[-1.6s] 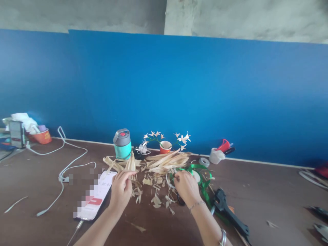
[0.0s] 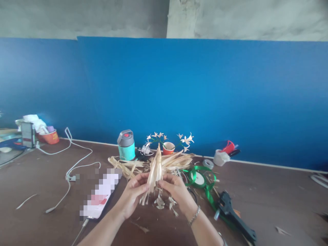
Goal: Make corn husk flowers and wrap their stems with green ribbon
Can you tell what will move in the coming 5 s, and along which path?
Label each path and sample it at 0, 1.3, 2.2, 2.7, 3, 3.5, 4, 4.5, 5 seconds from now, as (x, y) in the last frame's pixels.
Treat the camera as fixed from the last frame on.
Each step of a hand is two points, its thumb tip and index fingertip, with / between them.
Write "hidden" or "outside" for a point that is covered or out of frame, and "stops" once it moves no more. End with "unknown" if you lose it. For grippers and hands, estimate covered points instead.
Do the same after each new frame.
broad dried corn husk: (155, 171) (155, 176) (157, 174) (157, 174) (164, 167) (159, 174) (159, 166) stops
thin corn husk strip: hidden hidden hidden hidden (142, 185) (146, 184) (150, 184) (160, 181) (165, 182)
left hand: (150, 185)/(151, 176) (153, 186)/(149, 191) (157, 189)/(152, 194) (156, 190)/(152, 194) (144, 180)/(144, 184) (146, 176)/(141, 182) (150, 180)/(148, 184) (162, 179)/(164, 183) (172, 184)/(165, 190)
right hand: (158, 181)/(159, 184) (155, 188)/(153, 185) (155, 189)/(157, 192) (155, 189)/(157, 191) (159, 182)/(162, 184) (160, 185)/(164, 189) (148, 185)/(146, 196) (157, 185)/(159, 192) (163, 180)/(162, 181)

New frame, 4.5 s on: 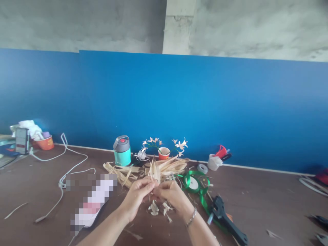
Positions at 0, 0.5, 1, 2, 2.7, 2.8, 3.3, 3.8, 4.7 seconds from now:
thin corn husk strip: (154, 186) (158, 187) (163, 192) (157, 188) (157, 193) stops
left hand: (156, 183)/(158, 187) (165, 188)/(159, 194) (169, 188)/(165, 194) (162, 194)/(154, 199) (160, 195)/(159, 205) (159, 199)/(154, 206) (156, 196)/(157, 207) (160, 204)/(148, 205) (158, 199)/(161, 208)
right hand: (151, 190)/(153, 197) (156, 184)/(156, 185) (161, 182)/(165, 188) (158, 185)/(162, 190) (157, 188)/(161, 193) (156, 188)/(160, 192) (157, 184)/(160, 188) (156, 182)/(164, 187) (160, 180)/(163, 186)

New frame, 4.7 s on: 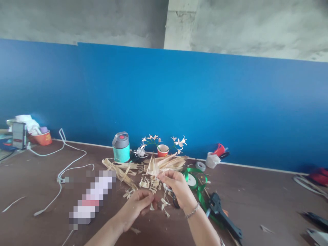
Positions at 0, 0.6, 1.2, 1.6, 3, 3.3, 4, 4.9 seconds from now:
thin corn husk strip: (157, 187) (156, 190) (155, 188) (152, 194) (148, 189) stops
left hand: (156, 194)/(160, 203) (160, 204)/(150, 206) (157, 197)/(149, 200) (157, 198)/(148, 201) (153, 190)/(150, 201) (153, 189)/(150, 195) (148, 193)/(150, 196) (146, 191)/(148, 193)
right hand: (159, 176)/(161, 182) (157, 178)/(161, 183) (157, 177)/(160, 180) (150, 189)/(151, 193) (150, 190)/(148, 195) (150, 186)/(152, 194) (147, 184)/(154, 191) (152, 190)/(149, 191)

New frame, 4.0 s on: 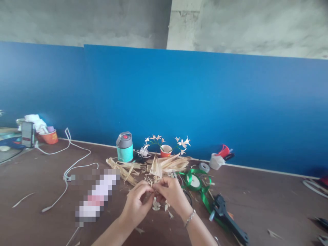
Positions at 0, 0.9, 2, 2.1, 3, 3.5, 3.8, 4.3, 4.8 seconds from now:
left hand: (152, 193)/(154, 197) (150, 191)/(152, 193) (153, 190)/(150, 196) (152, 189)/(149, 193) (153, 185)/(151, 189) (154, 186)/(150, 191) (152, 186)/(147, 196) (152, 186)/(146, 196) unknown
right hand: (151, 184)/(157, 191) (156, 191)/(152, 191) (158, 192)/(153, 192) (157, 191)/(153, 193) (159, 189)/(155, 190) (160, 190)/(155, 190) (159, 189)/(155, 191) (160, 187)/(156, 190) (162, 186)/(158, 190)

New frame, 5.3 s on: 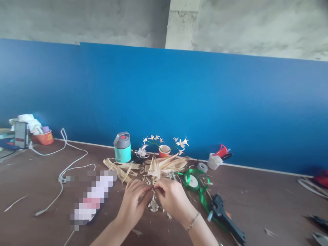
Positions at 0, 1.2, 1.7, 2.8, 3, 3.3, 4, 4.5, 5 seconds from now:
left hand: (151, 192)/(154, 190) (149, 187)/(147, 199) (147, 184)/(145, 195) (147, 191)/(150, 191) (147, 191)/(150, 191) (148, 188)/(150, 190) (148, 184)/(150, 179) (153, 191)/(153, 182) (150, 190)/(151, 194)
right hand: (160, 190)/(154, 193) (156, 191)/(155, 198) (158, 187)/(154, 192) (158, 189)/(155, 196) (159, 189)/(154, 194) (159, 188)/(154, 192) (156, 185)/(153, 186) (156, 185)/(154, 189) (156, 188)/(154, 191)

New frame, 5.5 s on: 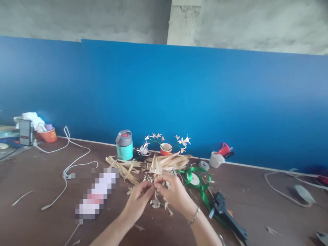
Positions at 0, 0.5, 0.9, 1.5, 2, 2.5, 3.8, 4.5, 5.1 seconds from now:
thin corn husk strip: (153, 184) (156, 184) (155, 187) (159, 190) (157, 190) (160, 189) (215, 180) (168, 166) (184, 174)
black hot glue gun: (223, 210) (223, 210) (219, 204) (225, 190) (227, 186) (224, 183) (232, 182) (236, 182) (199, 180)
left hand: (156, 185)/(155, 195) (155, 187)/(156, 195) (156, 189)/(157, 192) (161, 191)/(162, 195) (160, 189)/(161, 193) (161, 192)/(162, 197) (216, 182)/(215, 188) (171, 169)/(170, 169) (175, 176)/(175, 174)
right hand: (158, 185)/(155, 187) (161, 182)/(159, 187) (218, 204)/(213, 199) (224, 198)/(226, 193) (222, 200)/(218, 192) (220, 194)/(217, 192) (221, 195)/(221, 192) (218, 192)/(218, 192) (193, 194)/(193, 192)

